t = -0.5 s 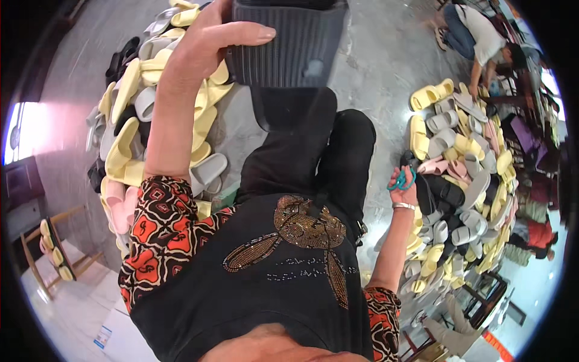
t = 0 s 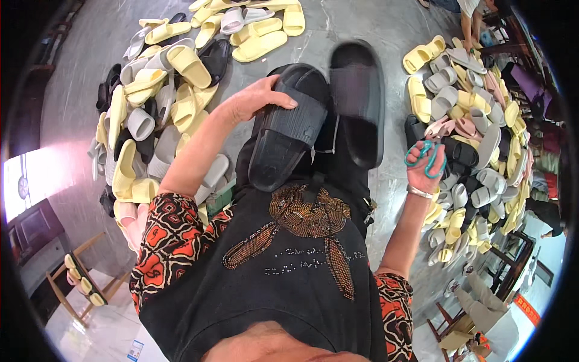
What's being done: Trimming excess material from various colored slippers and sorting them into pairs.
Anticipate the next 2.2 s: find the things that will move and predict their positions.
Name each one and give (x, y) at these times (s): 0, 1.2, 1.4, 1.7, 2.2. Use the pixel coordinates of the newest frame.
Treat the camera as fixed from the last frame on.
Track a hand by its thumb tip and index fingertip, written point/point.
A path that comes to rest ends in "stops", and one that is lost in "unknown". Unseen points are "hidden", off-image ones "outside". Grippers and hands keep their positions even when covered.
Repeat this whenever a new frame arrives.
black ribbed slipper: (289, 125) (247, 131) (239, 129) (136, 74) (200, 70)
black ribbed slipper: (357, 102) (334, 107) (334, 107) (334, 107) (320, 97)
teal-handled scissors: (427, 154) (336, 155) (356, 152) (372, 123) (348, 99)
left hand: (294, 100)/(296, 87) (232, 116)/(240, 96) (214, 111)/(223, 97) (102, 109)/(106, 96) (162, 87)/(162, 78)
right hand: (441, 147)/(428, 136) (333, 161)/(325, 151) (355, 164)/(341, 148) (359, 123)/(368, 111) (336, 92)/(349, 84)

